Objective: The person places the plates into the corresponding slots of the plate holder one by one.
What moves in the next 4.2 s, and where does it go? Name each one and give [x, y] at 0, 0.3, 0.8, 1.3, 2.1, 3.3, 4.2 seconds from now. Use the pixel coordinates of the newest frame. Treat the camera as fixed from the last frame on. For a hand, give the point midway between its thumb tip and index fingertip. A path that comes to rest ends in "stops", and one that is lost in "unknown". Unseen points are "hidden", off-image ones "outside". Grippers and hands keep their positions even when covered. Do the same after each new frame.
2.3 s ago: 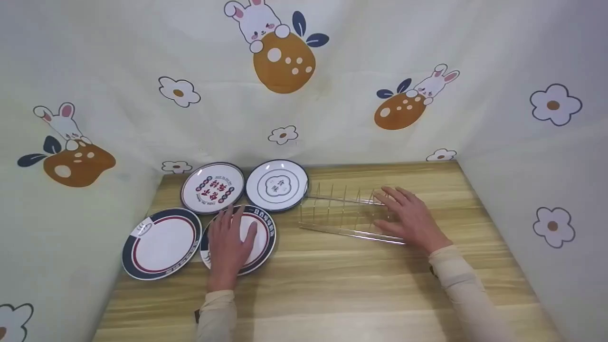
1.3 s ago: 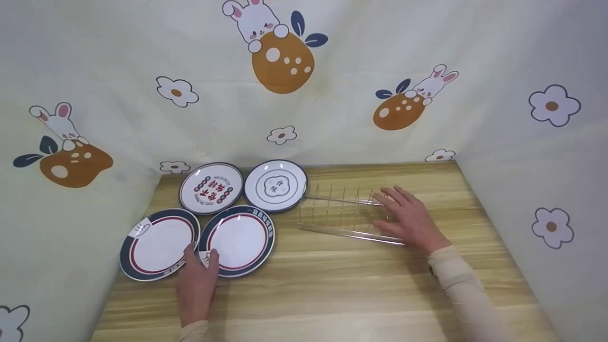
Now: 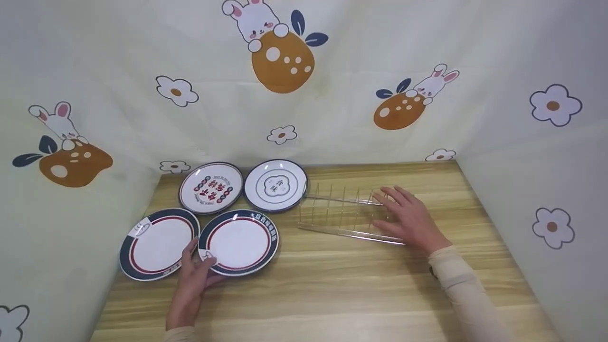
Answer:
navy-rimmed plate with red ring: [238, 242] [239, 241] [240, 236] [245, 216] [276, 189] [293, 184] [305, 196]
left hand: [200, 251] [204, 248] [207, 245] [215, 228] [253, 201] [277, 194] [298, 204]

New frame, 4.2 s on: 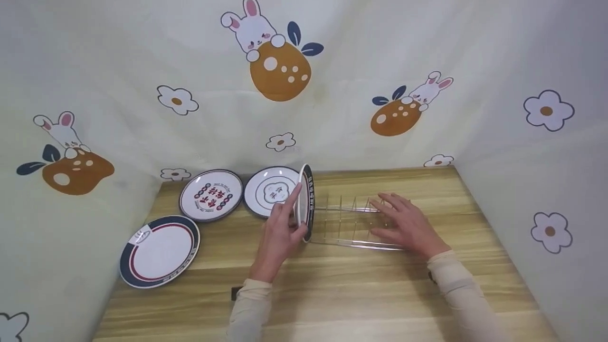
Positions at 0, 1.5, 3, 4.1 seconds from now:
left hand: [296, 210] [280, 214] [250, 208] [243, 209]

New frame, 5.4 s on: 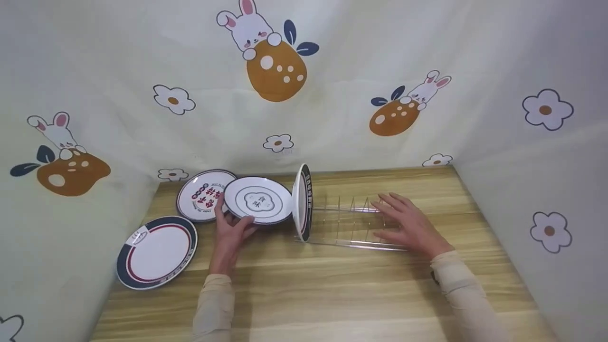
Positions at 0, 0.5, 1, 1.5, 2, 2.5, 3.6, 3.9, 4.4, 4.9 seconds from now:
white plate with flower outline: [258, 200] [247, 182] [260, 172] [287, 180] [296, 182] [310, 184] [313, 209] [313, 206] [316, 198] [314, 200]
left hand: [233, 209] [220, 197] [229, 192] [260, 195] [271, 196] [288, 202] [298, 213] [299, 208] [305, 196] [293, 207]

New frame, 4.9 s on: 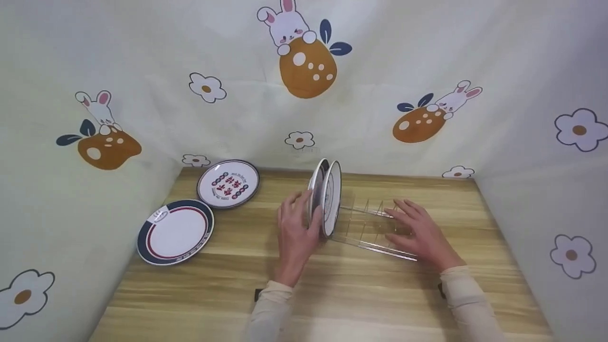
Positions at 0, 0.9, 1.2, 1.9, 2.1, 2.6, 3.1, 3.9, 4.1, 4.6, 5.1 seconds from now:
navy-rimmed plate with red ring: [176, 232] [176, 232] [176, 233] [176, 233] [178, 233] [180, 233] [186, 228] [231, 191] [246, 184] [283, 176] [305, 181]
left hand: [310, 202] [144, 264] [141, 264] [156, 259] [154, 258] [150, 251] [155, 244] [197, 206] [212, 197] [247, 189] [276, 190]
right hand: [383, 227] [384, 227] [382, 227] [383, 227] [383, 227] [383, 227] [383, 227] [378, 223] [374, 218] stops

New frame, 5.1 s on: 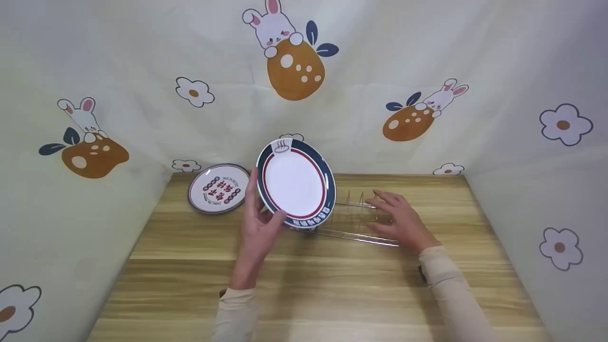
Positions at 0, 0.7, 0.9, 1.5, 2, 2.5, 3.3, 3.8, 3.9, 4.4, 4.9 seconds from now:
navy-rimmed plate with red ring: [295, 183] [305, 185] [304, 185] [313, 186] [312, 185] [312, 187] [330, 189] stops
left hand: [267, 193] [281, 196] [280, 196] [292, 194] [291, 196] [287, 194] [316, 200] [320, 196] stops

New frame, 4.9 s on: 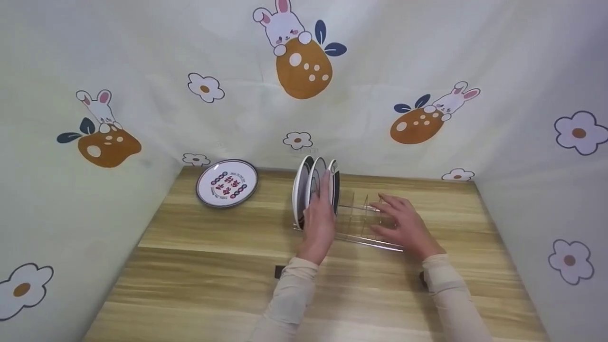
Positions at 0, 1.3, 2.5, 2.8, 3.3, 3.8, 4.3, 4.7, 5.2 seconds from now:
white plate with red characters: [227, 183] [227, 183] [225, 184] [225, 185] [233, 189] [236, 177] [247, 168] [260, 161] [301, 171]
left hand: [324, 193] [208, 204] [204, 203] [203, 202] [208, 200] [207, 188] [212, 182] [226, 179] [271, 182]

